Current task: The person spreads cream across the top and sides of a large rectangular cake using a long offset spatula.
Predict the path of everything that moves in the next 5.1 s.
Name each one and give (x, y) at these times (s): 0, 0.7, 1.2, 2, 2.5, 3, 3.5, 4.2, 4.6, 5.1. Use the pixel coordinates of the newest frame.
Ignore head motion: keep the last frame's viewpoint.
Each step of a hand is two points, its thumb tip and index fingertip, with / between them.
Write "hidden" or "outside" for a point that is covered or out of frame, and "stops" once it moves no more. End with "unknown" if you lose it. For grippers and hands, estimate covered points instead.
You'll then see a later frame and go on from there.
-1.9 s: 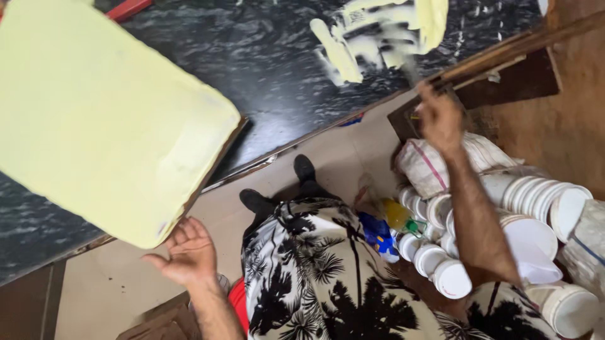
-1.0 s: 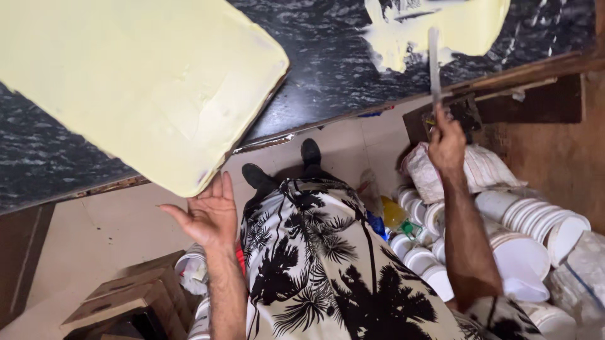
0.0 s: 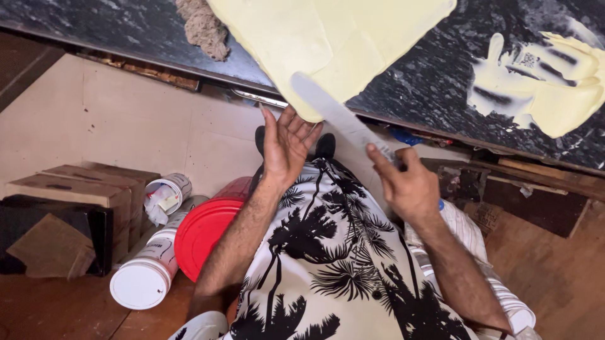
large rectangular frosted cake on a metal tray: (326, 36) outside (267, 15) outside outside outside (324, 0) (319, 30) stops
long metal spatula with a blue handle: (357, 132) (397, 83) (529, 136) (467, 89) (504, 128) (434, 119) (430, 114) (439, 103) (525, 126) (487, 164)
left hand: (261, 112)/(302, 101) (246, 115)/(287, 106) (189, 144)/(224, 127) (225, 131)/(235, 123) (240, 131)/(238, 123) (329, 117)/(317, 103) (327, 118)/(322, 106) (297, 154)/(290, 145) (296, 151)/(291, 147) (278, 137)/(281, 136)
right hand: (383, 165)/(372, 146) (413, 139)/(416, 114) (509, 174)/(527, 154) (448, 134)/(467, 109) (485, 155)/(507, 140) (443, 153)/(439, 141) (418, 157)/(433, 135) (446, 152)/(453, 117) (516, 165)/(529, 146) (497, 180)/(495, 165)

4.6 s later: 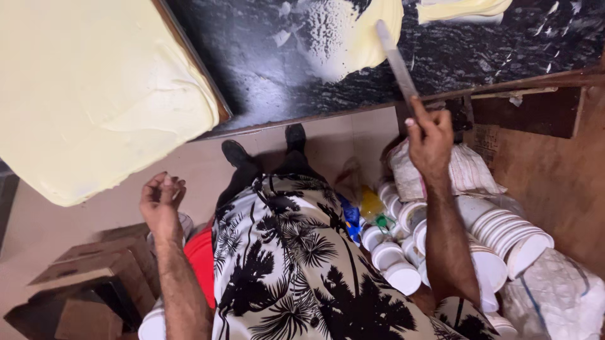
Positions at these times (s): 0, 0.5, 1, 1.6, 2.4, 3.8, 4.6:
large rectangular frosted cake on a metal tray: (95, 94) (95, 94) outside outside outside (148, 41) (169, 26)
long metal spatula with a blue handle: (403, 77) (384, 128) outside outside outside (414, 33) outside
left hand: (169, 180)/(167, 176) (139, 174)/(148, 171) (152, 98)/(186, 81) (197, 79)/(208, 85) (202, 68)/(216, 73) (129, 130)/(141, 117) (195, 104)/(206, 91)
right hand: (407, 123)/(411, 100) (395, 145)/(394, 126) (385, 56)/(379, 6) outside outside (426, 69)/(426, 49) (436, 23)/outside

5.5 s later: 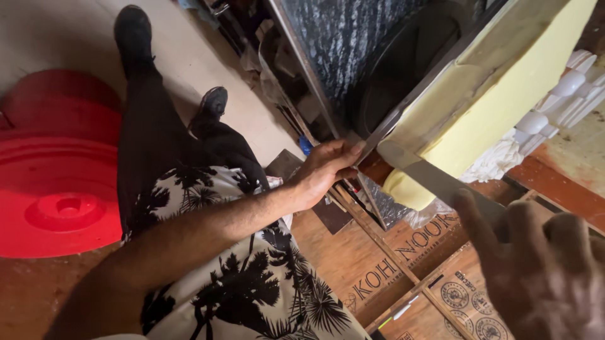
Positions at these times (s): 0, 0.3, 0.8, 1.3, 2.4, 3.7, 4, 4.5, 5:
large rectangular frosted cake on a metal tray: (487, 94) (468, 99) (481, 103) (446, 152) (396, 110) (440, 135) (442, 142) (432, 148) (406, 123)
long metal spatula with a blue handle: (454, 192) (536, 75) (464, 159) (485, 249) (432, 224) (434, 179) (433, 179) (417, 213) (412, 236)
left hand: (356, 153)/(362, 157) (348, 157)/(347, 166) (360, 149)/(361, 157) (343, 127)/(350, 130) (304, 127)/(314, 113) (365, 144)/(374, 144) (369, 142)/(381, 145) (365, 112)/(373, 114) (317, 33)/(339, 37)
right hand: (494, 225)/(479, 198) (508, 225)/(485, 190) (495, 246)/(462, 204) (465, 269)/(471, 254) (429, 234)/(434, 215) (471, 226)/(441, 195) (480, 228)/(452, 197) (452, 237)/(432, 221) (424, 258)/(423, 239)

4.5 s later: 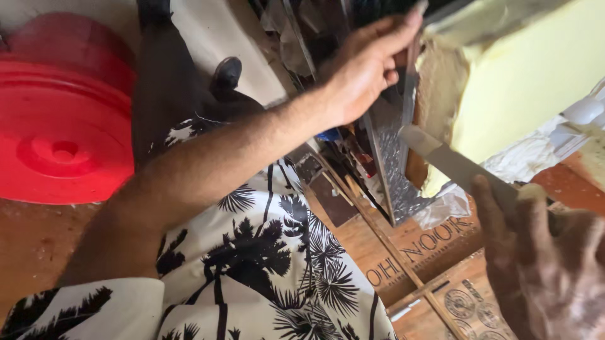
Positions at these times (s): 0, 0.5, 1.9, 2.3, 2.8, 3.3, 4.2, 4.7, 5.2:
large rectangular frosted cake on a metal tray: (506, 80) (460, 62) outside (466, 63) (497, 49) (490, 29) (482, 36) (492, 52) (437, 79)
long metal spatula with a blue handle: (471, 176) (451, 213) (365, 168) (457, 220) (536, 59) (452, 125) outside (415, 171) (401, 188)
left hand: (413, 27)/(422, 37) outside outside (345, 50)/(360, 43) (375, 80)/(385, 97) (376, 74)/(389, 100) (370, 75)/(381, 92) (383, 60)/(393, 73) (333, 30)/(343, 51)
right hand: (521, 209)/(492, 185) (463, 242)/(465, 217) (360, 178)/(370, 166) (450, 241)/(454, 219) (564, 134)/(554, 75) (504, 166)/(463, 128) (491, 165)/(479, 128) (465, 221)/(433, 186) (387, 202)/(392, 197)

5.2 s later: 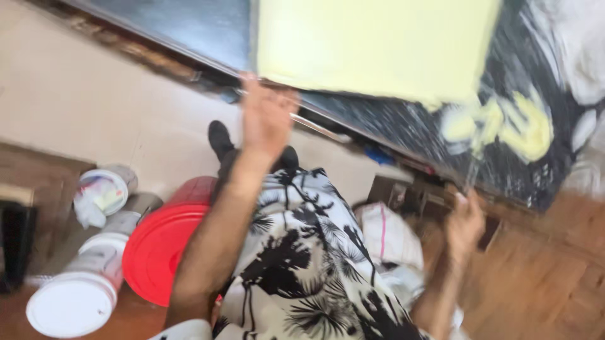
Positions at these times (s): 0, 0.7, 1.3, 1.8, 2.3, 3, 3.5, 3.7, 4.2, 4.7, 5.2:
large rectangular frosted cake on a metal tray: (373, 45) (250, 17) (388, 12) outside (350, 6) (363, 13) (376, 23) (325, 32) (250, 10) (264, 22) (335, 54)
long metal spatula with a blue handle: (472, 172) (439, 130) (587, 135) (365, 36) (366, 54) (392, 84) (451, 142) (504, 139) (420, 117) (414, 109) (412, 170)
left hand: (246, 75)/(268, 83) (190, 71)/(205, 52) (268, 83)/(276, 65) (310, 83)/(323, 84) (312, 73)/(324, 75) (297, 28)/(314, 23) (214, 13)/(243, 7) (223, 44)/(260, 44) (217, 78)/(244, 67) (202, 101)/(224, 92) (245, 79)/(266, 76)
right hand: (461, 196)/(468, 188) (435, 156)/(442, 141) (593, 171)/(591, 136) (426, 57)/(368, 44) (430, 75)/(373, 65) (447, 91)/(404, 85) (504, 169)/(467, 146) (507, 167)/(509, 144) (421, 138)/(427, 126) (413, 141)/(417, 122) (416, 184)/(416, 170)

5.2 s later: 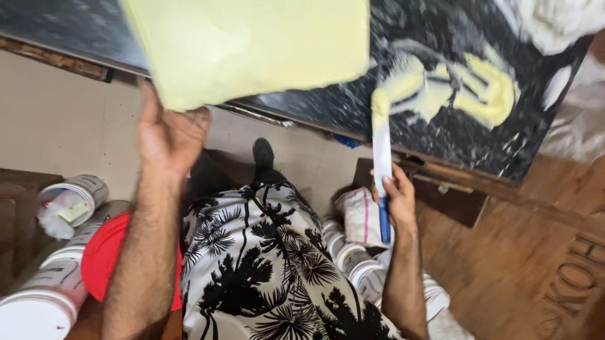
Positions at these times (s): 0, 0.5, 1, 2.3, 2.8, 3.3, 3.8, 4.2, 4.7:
large rectangular frosted cake on a metal tray: (251, 42) outside outside outside outside outside outside outside outside
long metal spatula with a blue handle: (382, 162) outside outside hidden (303, 130) (420, 106) (414, 89) (418, 90) (374, 112)
left hand: (140, 86)/(171, 79) (243, 100)/(252, 109) (252, 96)/(264, 110) (259, 91)/(275, 97) (253, 77)/(265, 88) (138, 94)/(165, 85) (114, 94)/(138, 85) (118, 92)/(138, 80) (118, 87)/(141, 77)
right hand: (387, 179)/(386, 162) (427, 30)/outside outside (292, 46)/(259, 40) (366, 152)/(316, 117) (410, 131)/(420, 120) (404, 113)/(410, 99) (410, 116)/(410, 110) (378, 119)/(379, 127)

